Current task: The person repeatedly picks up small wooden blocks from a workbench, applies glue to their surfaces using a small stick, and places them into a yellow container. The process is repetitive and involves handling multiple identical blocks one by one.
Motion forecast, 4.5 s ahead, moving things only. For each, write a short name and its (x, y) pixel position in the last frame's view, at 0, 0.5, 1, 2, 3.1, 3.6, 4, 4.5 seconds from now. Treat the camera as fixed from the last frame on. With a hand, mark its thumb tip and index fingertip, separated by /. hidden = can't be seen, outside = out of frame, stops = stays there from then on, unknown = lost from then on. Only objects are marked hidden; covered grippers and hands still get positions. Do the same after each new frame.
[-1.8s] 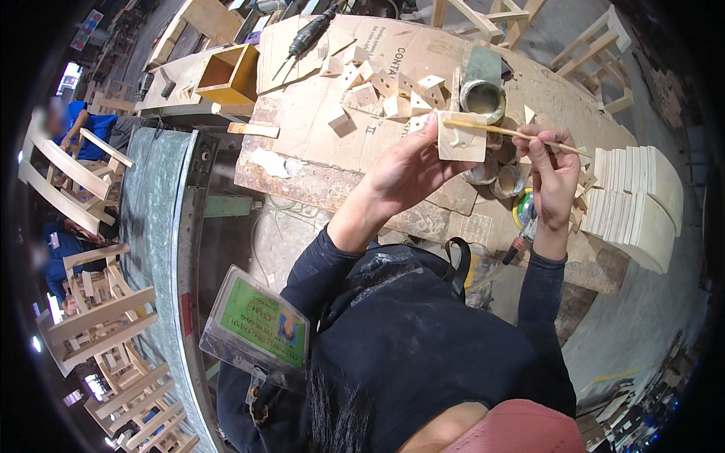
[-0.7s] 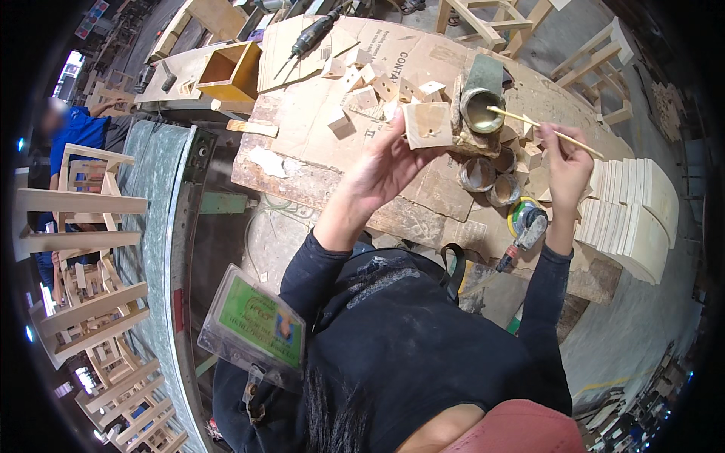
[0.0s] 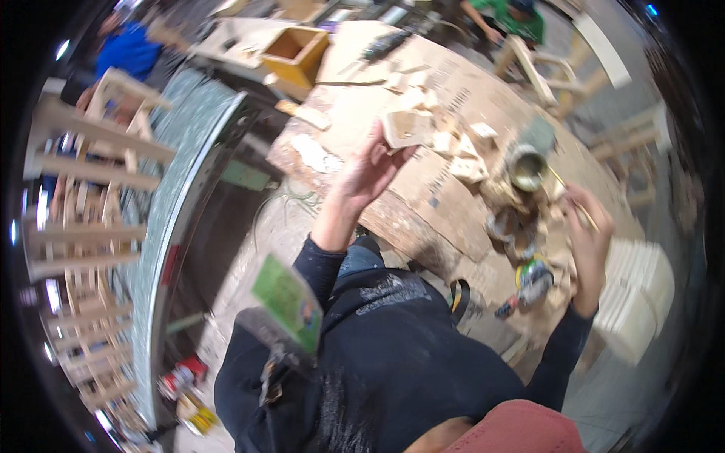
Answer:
thin wooden glue stick: (572, 197) (560, 154) (477, 88) (473, 77) (569, 317) (538, 328) (528, 341) (556, 304)
triangular wooden block: (407, 128) (290, 62) (253, 45) hidden hidden hidden hidden hidden
left hand: (376, 121)/(400, 115) (281, 68)/(290, 68) (260, 39)/(259, 46) (270, 7)/(265, 3) (551, 259)/(564, 252) (558, 265)/(563, 259) (550, 284)/(563, 264) (549, 220)/(559, 248)
right hand: (573, 202)/(574, 195) (562, 164)/(563, 162) (479, 92)/(479, 91) (469, 78)/(472, 74) (570, 316)/(573, 307) (548, 318)/(549, 308) (541, 330)/(543, 321) (544, 291)/(554, 283)

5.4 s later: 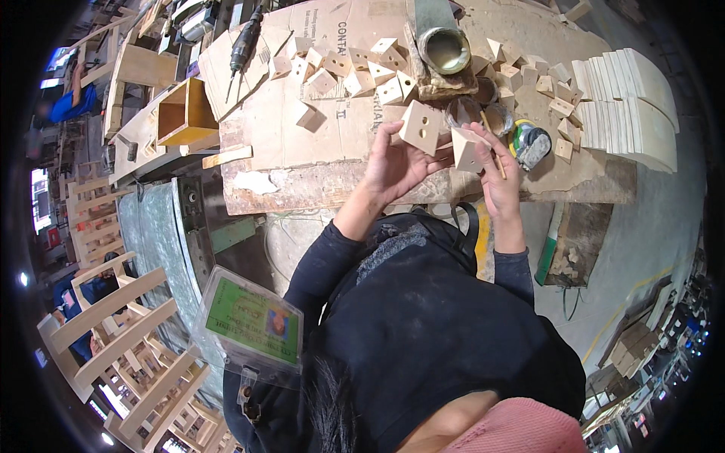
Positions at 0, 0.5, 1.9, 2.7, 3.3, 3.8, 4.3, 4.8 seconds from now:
thin wooden glue stick: (493, 143) (506, 137) (571, 141) (552, 157) (547, 159) (564, 160) (580, 135) (497, 64)
yellow and green air sander: (530, 145) (530, 145) (536, 149) (513, 180) (507, 186) (527, 170) stops
triangular wooden block: (469, 149) (469, 144) (481, 178) (477, 177) (477, 176) (478, 174) (464, 151) (427, 129)
triangular wooden block: (421, 127) (401, 130) (390, 133) stops
left hand: (402, 119)/(445, 122) (426, 139)/(411, 112) (475, 187)/(481, 170) (475, 188)/(479, 168) (475, 187)/(478, 167) (475, 188)/(477, 166) (447, 142)/(465, 150) (407, 133)/(427, 127)
right hand: (480, 145)/(475, 127) (468, 159)/(484, 118) (530, 155)/(548, 136) (508, 183)/(528, 163) (504, 189)/(523, 169) (521, 168)/(544, 153) (593, 131)/(560, 105) (493, 64)/(493, 63)

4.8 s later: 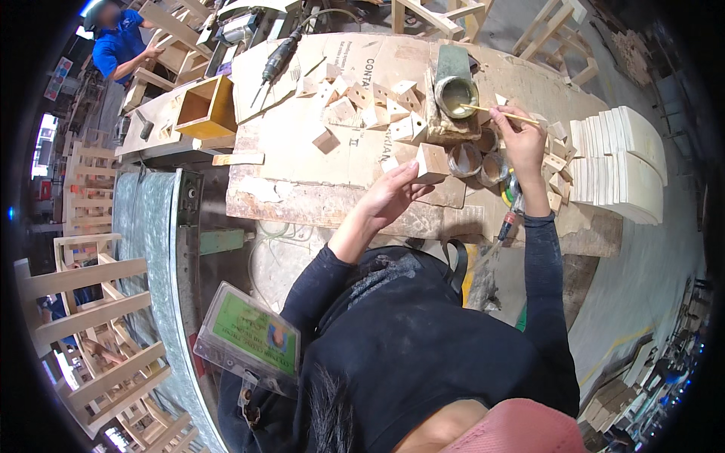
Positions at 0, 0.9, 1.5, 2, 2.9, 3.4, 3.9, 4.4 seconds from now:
thin wooden glue stick: (501, 113) (496, 113) (507, 126) (511, 138) (512, 138) (508, 137) (522, 141) (518, 144)
triangular wooden block: (432, 163) (413, 136) (441, 129) (443, 131) (440, 131) (445, 141) stops
left hand: (414, 163)/(432, 161) (394, 131)/(414, 132) (412, 125)/(438, 124) (413, 128)/(443, 125) (409, 127)/(441, 123) (415, 125)/(450, 119) stops
right hand: (497, 113)/(498, 112) (510, 115)/(502, 115) (520, 127)/(512, 123) (527, 141)/(523, 136) (524, 141)/(521, 136) (528, 145)/(528, 138) (535, 148)/(537, 143) (536, 154)/(538, 147)

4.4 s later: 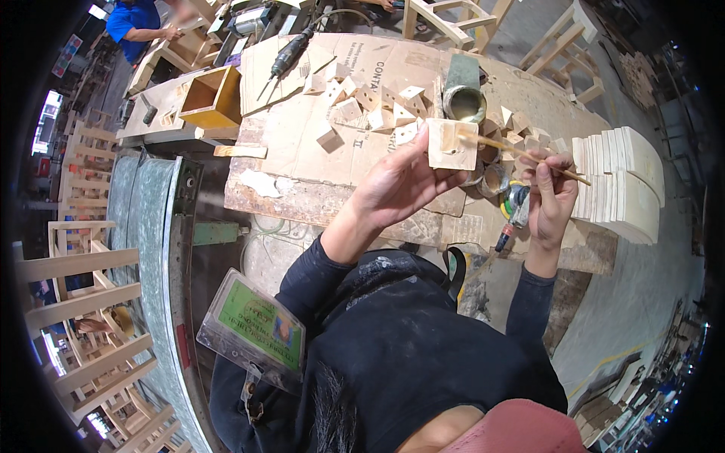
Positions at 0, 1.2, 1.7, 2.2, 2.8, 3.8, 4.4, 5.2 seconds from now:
thin wooden glue stick: (524, 156) (514, 166) (498, 161) (454, 93) (333, 53) (316, 55) (455, 71) (562, 195)
triangular wooden block: (452, 145) (448, 127) (420, 119) (233, 99) (193, 80) (170, 91) hidden hidden
triangular wooden block: hidden hidden hidden (395, 174) (395, 174) (395, 174) (395, 174) (412, 169)
left hand: (422, 129)/(457, 130) (431, 135)/(447, 113) (401, 125)/(415, 107) (226, 106)/(232, 103) (189, 79)/(193, 82) (189, 83)/(173, 87) (254, 85)/(251, 69) (410, 179)/(406, 165)
right hand: (541, 167)/(544, 161) (527, 178)/(533, 174) (517, 181)/(520, 185) (462, 104)/(462, 109) (338, 59)/(335, 59) (318, 56)/(318, 59) (472, 93)/(468, 85) (574, 212)/(569, 193)

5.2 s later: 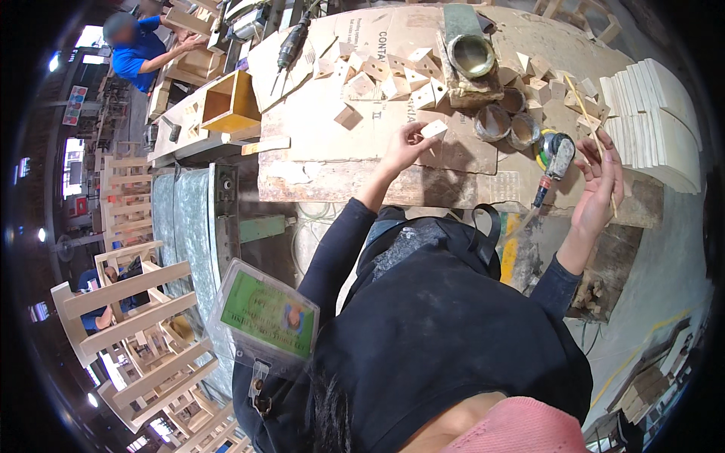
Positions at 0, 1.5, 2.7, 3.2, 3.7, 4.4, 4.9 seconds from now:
thin wooden glue stick: (592, 136) (525, 77) (502, 99) (499, 105) (497, 113) (500, 89) (500, 96)
triangular wooden block: (434, 131) (401, 111) (427, 98) (421, 109) (420, 112) (420, 108) (421, 105)
left hand: (434, 142)/(428, 128) (378, 105)/(406, 99) (397, 97)/(431, 85) (390, 100)/(429, 89) (383, 102)/(424, 94) unknown
right hand: (608, 154)/(600, 133) (521, 73)/(519, 71) (512, 101)/(513, 95) (515, 111)/(517, 103) (514, 118)/(521, 111) (519, 100)/(524, 94) (518, 107)/(524, 102)

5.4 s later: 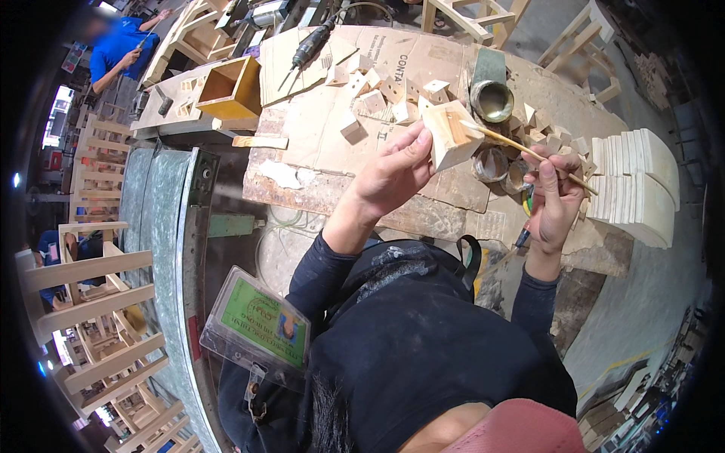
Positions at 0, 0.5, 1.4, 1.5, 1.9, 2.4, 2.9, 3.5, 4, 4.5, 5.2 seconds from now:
thin wooden glue stick: (530, 153) (499, 154) (339, 66) (334, 66) (326, 70) (330, 66) (377, 75) (574, 180) (588, 231) (563, 220) (541, 197)
triangular wooden block: (452, 134) (428, 116) (184, 96) (185, 84) (216, 66) (207, 80) hidden hidden hidden hidden hidden
triangular wooden block: (352, 128) (352, 128) (352, 128) (352, 128) (352, 128) (352, 128) (352, 128) (347, 115) (390, 128) (415, 138) (403, 170)
left hand: (424, 133)/(450, 116) (401, 119)/(426, 101) (181, 102)/(187, 99) (183, 90)/(188, 90) (210, 66)/(214, 70) (212, 77)/(202, 85) (214, 54)/(209, 56) (359, 119)/(341, 108) (378, 127)/(399, 120) (404, 139)/(429, 126) (408, 151)/(417, 150)
right hand: (545, 164)/(551, 158) (515, 177)/(525, 186) (347, 68)/(349, 71) (338, 68)/(339, 70) (328, 71)/(328, 72) (333, 68)/(333, 69) (381, 78)/(380, 80) (581, 195)/(581, 190) (594, 236)/(587, 221) (575, 217)/(568, 204) (550, 185)/(550, 173)

